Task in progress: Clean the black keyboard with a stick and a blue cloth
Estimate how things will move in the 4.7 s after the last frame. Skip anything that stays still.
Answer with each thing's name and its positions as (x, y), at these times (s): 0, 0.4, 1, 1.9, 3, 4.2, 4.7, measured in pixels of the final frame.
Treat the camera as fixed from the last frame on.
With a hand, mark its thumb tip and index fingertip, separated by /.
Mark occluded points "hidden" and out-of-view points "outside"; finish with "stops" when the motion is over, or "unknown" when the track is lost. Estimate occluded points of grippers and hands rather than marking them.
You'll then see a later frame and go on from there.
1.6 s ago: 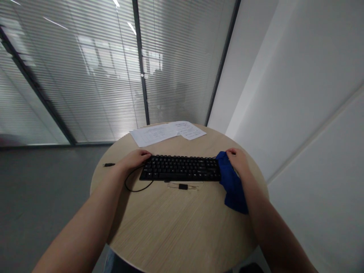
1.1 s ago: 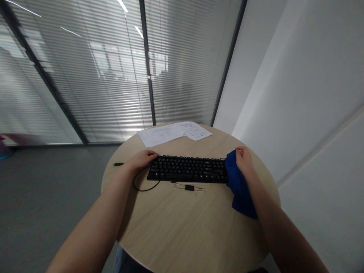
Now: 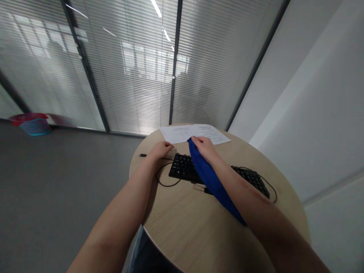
blue cloth: (210, 178) (221, 176) stops
right hand: (196, 135)/(196, 144) (178, 156)/(179, 159) (178, 159)/(175, 158) (179, 157)/(176, 156) (174, 160)/(172, 156) (177, 155)/(177, 157) (180, 155)/(180, 159)

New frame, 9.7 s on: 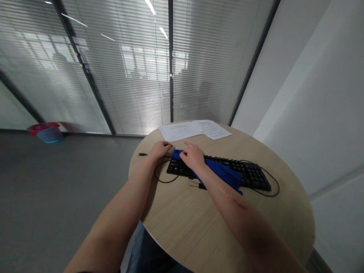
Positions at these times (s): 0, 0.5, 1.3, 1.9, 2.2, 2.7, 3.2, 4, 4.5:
blue cloth: (223, 173) (223, 173) (223, 173) (222, 171) (208, 179) (202, 173) (207, 175) (214, 179) (210, 182)
right hand: (182, 153)/(182, 156) (182, 152)/(182, 156) (182, 153)/(181, 156) (182, 155)/(181, 156) (184, 160)/(182, 155) (188, 146)/(186, 150) unknown

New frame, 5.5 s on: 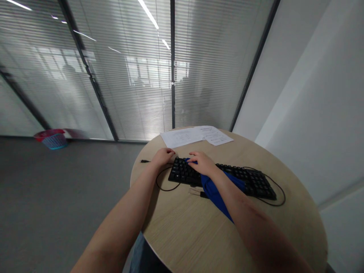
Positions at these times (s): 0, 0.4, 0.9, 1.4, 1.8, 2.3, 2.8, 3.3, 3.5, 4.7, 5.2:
left hand: (173, 154)/(175, 155) (174, 154)/(175, 155) (175, 153)/(176, 155) (178, 155)/(178, 157) (178, 156)/(178, 158) (180, 159)/(180, 160) (181, 162)/(181, 160) (178, 161)/(180, 159) stops

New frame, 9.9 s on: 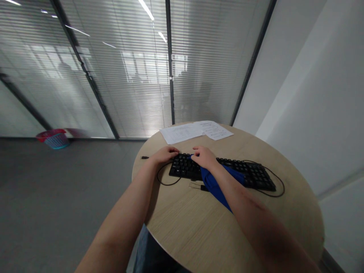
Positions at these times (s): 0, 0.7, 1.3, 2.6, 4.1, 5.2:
blue cloth: (212, 184) (212, 183) (212, 183) (212, 184) (246, 172) (241, 206)
right hand: (193, 156)/(194, 161) (193, 156)/(195, 160) (193, 156)/(195, 161) (193, 157)/(195, 161) (253, 125)/(261, 123) (200, 162)/(199, 161)

